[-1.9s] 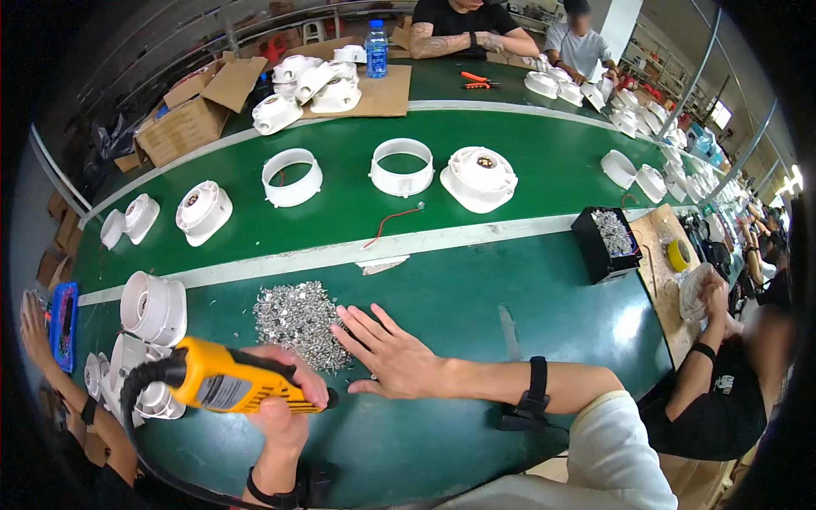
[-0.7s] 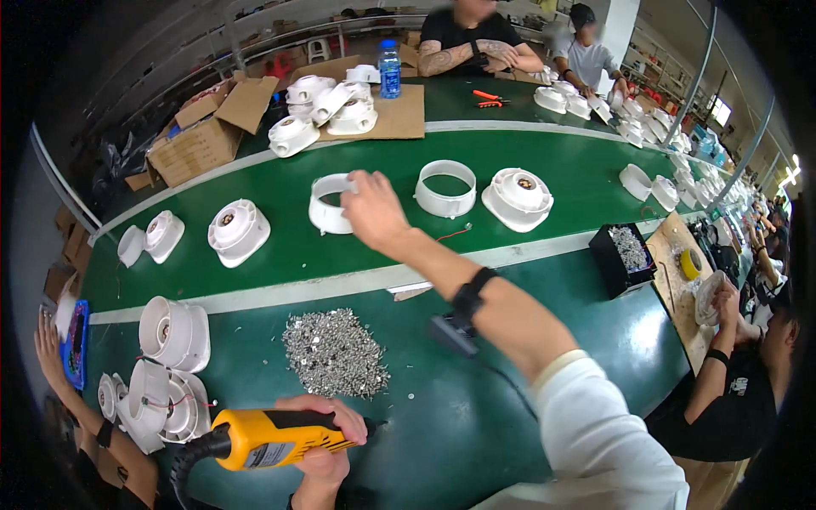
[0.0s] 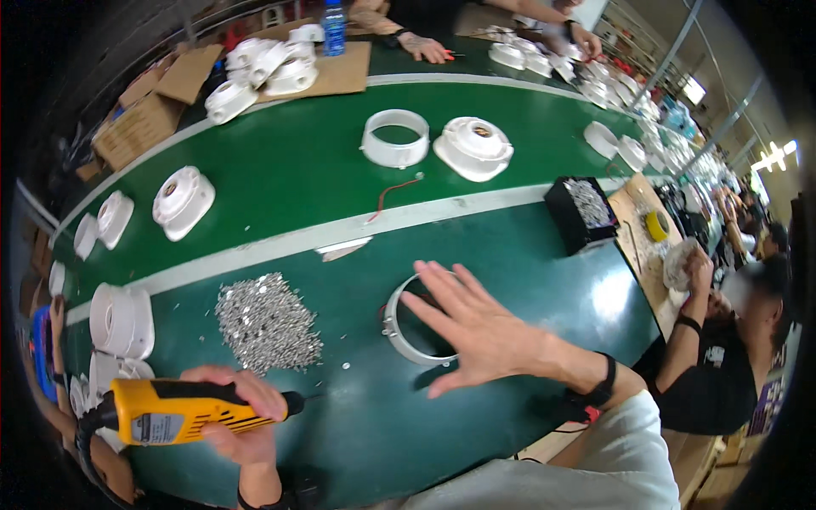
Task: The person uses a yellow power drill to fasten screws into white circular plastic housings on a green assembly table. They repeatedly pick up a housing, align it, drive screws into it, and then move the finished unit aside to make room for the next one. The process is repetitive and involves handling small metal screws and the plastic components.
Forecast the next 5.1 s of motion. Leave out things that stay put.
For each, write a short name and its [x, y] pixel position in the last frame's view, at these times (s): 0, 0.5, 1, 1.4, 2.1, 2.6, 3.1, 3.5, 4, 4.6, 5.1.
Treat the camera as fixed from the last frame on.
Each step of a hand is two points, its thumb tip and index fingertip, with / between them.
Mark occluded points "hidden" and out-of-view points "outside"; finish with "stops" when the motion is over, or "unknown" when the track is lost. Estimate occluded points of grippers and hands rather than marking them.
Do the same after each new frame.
yellow power drill: [191, 411] [158, 425] [240, 410] [255, 384] [261, 386] [238, 394] [283, 392] [279, 398] [230, 428] [237, 453] [217, 446]
white plastic ring housing: [426, 320] [382, 361] [380, 363] [378, 362] [385, 357] [374, 366] [376, 365] [373, 367] [377, 363] [422, 279] [428, 260]
left hand: [205, 433]/[219, 372] [141, 475]/[173, 359] [241, 489]/[259, 333] [251, 456]/[275, 321] [243, 423]/[248, 347] [215, 460]/[237, 333] [302, 479]/[292, 344] [327, 457]/[305, 340] [215, 509]/[204, 362] [281, 470]/[273, 397] [258, 461]/[255, 393]
right hand: [436, 387]/[416, 292] [366, 409]/[345, 338] [364, 400]/[346, 342] [364, 396]/[346, 340] [357, 399]/[344, 341] [361, 397]/[344, 339] [364, 397]/[350, 339] [364, 396]/[344, 339] [367, 394]/[349, 338] [404, 307]/[395, 253] [403, 292]/[389, 230]

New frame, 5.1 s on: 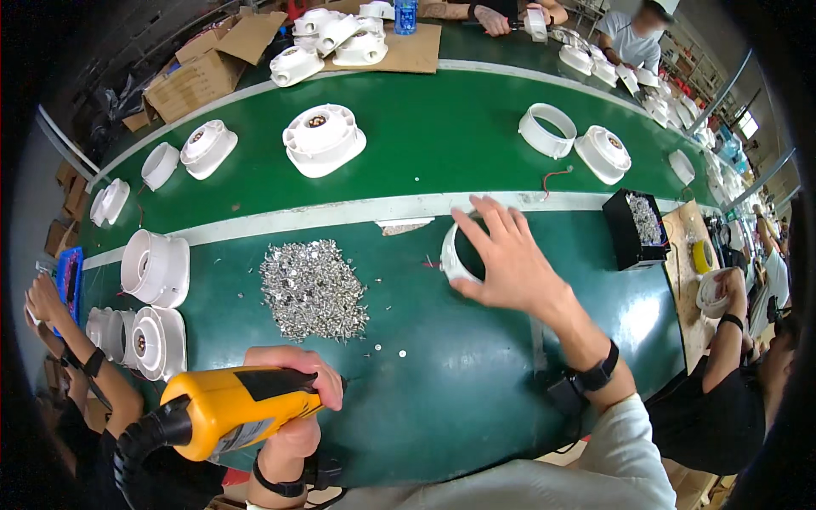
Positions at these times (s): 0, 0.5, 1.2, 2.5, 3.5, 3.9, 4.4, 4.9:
white plastic ring housing: [479, 252] [502, 102] stops
left hand: [289, 434]/[296, 355] [291, 437]/[298, 358] [288, 429]/[295, 360] [249, 423]/[264, 348] [189, 397]/[225, 331] [190, 399]/[227, 327] [204, 401]/[234, 320] [198, 395]/[236, 322]
right hand: [462, 276]/[462, 210] [478, 175]/[481, 157] [437, 231]/[454, 213] [341, 331]/[317, 290] [633, 502]/[559, 483] [373, 363]/[376, 351] [387, 301]/[383, 287] [387, 297]/[384, 288]

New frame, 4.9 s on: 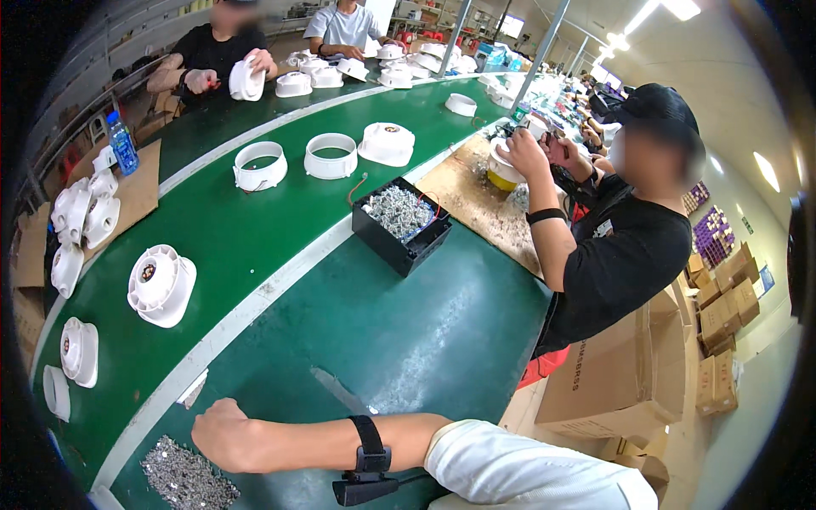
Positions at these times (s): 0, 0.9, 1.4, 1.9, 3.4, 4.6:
right hand: [232, 449]/[226, 442] [233, 449]/[229, 444] [235, 450]/[229, 443] [240, 448]/[234, 444] [256, 451]/[251, 447] [255, 460]/[251, 435]

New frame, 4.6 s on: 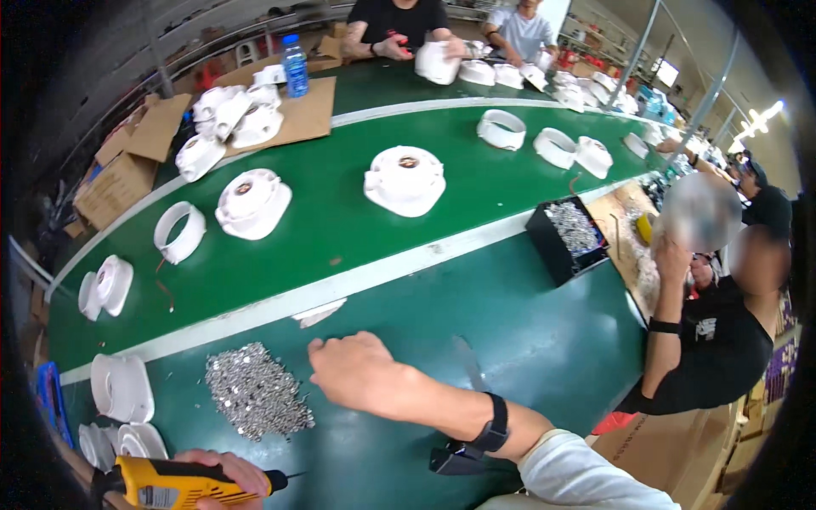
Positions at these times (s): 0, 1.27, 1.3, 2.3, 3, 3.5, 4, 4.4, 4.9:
yellow power drill: [189, 486] hidden hidden [182, 471] [167, 495] [190, 452] [194, 449] [184, 414] [176, 436]
white plastic ring housing: [179, 231] [179, 231] [170, 229] [368, 391] [331, 422] [339, 414] [340, 407] stops
left hand: [192, 500]/[200, 453] outside/[220, 450] outside/[220, 451] [209, 501]/[213, 441] outside/[188, 427] outside/[197, 399] [172, 503]/[200, 390] [198, 478]/[226, 362] [202, 486]/[211, 355]
right hand: [317, 376]/[326, 352] [202, 242]/[194, 223] [197, 244]/[188, 225] [343, 396]/[342, 332] [335, 447]/[313, 388] [341, 446]/[317, 396] stops

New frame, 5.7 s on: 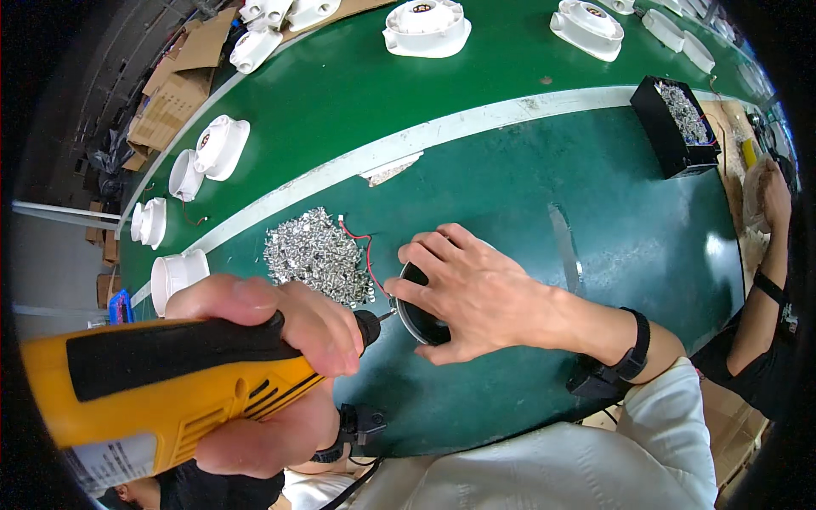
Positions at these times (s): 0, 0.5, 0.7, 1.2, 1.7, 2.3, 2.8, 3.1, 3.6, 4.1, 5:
yellow power drill: [179, 389] [155, 359] [156, 341] [179, 415] [238, 409] [252, 404] [258, 397] [263, 401] [286, 398] [315, 384] [308, 359]
white plastic ring housing: [442, 297] [441, 300] [445, 298] [446, 285] [508, 214] [495, 114] [485, 117] [479, 96] [478, 44] [519, 18] [519, 18]
white plastic ring housing: [185, 175] [185, 175] [185, 175] [185, 175] [185, 175] [185, 175] [185, 175] [185, 175] [185, 175] [185, 175] [197, 156]
left hand: [194, 486]/[237, 275] [185, 490]/[232, 261] [179, 462]/[254, 260] [197, 471]/[220, 334] [274, 431]/[282, 350] [275, 426]/[272, 354] [288, 434]/[275, 353] [290, 423]/[286, 349] [316, 409]/[313, 347] [362, 382]/[327, 343] [347, 367]/[324, 333]
right hand: [426, 341]/[402, 284] [424, 344]/[401, 283] [427, 341]/[403, 281] [424, 341]/[392, 274] [486, 262]/[470, 184] [489, 163]/[476, 141] [487, 154]/[480, 139] [461, 124]/[457, 111] [469, 79]/[478, 53] [410, 112]/[421, 102] [260, 157]/[238, 151]

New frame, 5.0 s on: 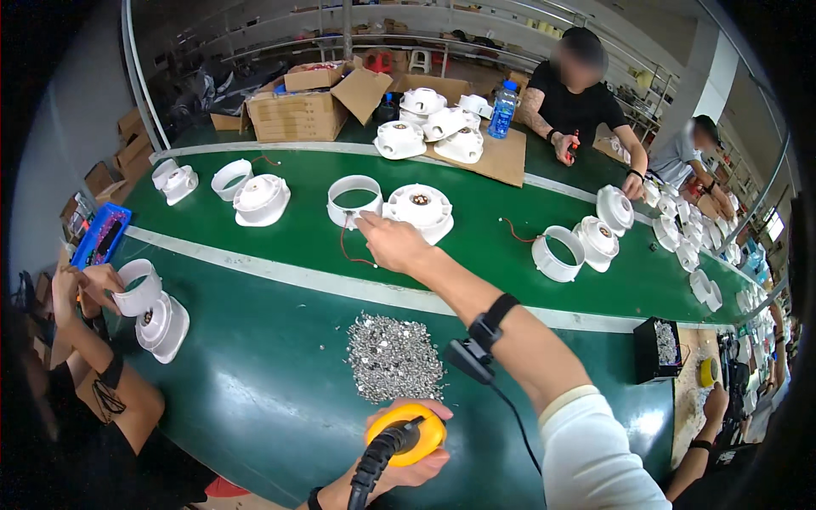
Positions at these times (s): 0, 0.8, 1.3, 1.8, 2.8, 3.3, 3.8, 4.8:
yellow power drill: [405, 435] [406, 441] [406, 449] [395, 451] [580, 437] [592, 412] [589, 402] [606, 404]
white plastic ring housing: [354, 200] [417, 248] [438, 264] [524, 275] [532, 394] stops
left hand: [452, 448]/[441, 417] [451, 454]/[438, 425] [455, 457]/[442, 424] [445, 465]/[427, 419] [586, 487]/[565, 383] [598, 462]/[577, 375] [607, 430]/[567, 379] [624, 445]/[585, 378]
right hand: [378, 245]/[365, 224] [399, 257]/[409, 250] [419, 263]/[428, 260] [479, 282]/[490, 275] [487, 439]/[496, 427] [489, 439]/[495, 428] [491, 440]/[503, 430] [489, 442]/[497, 422]

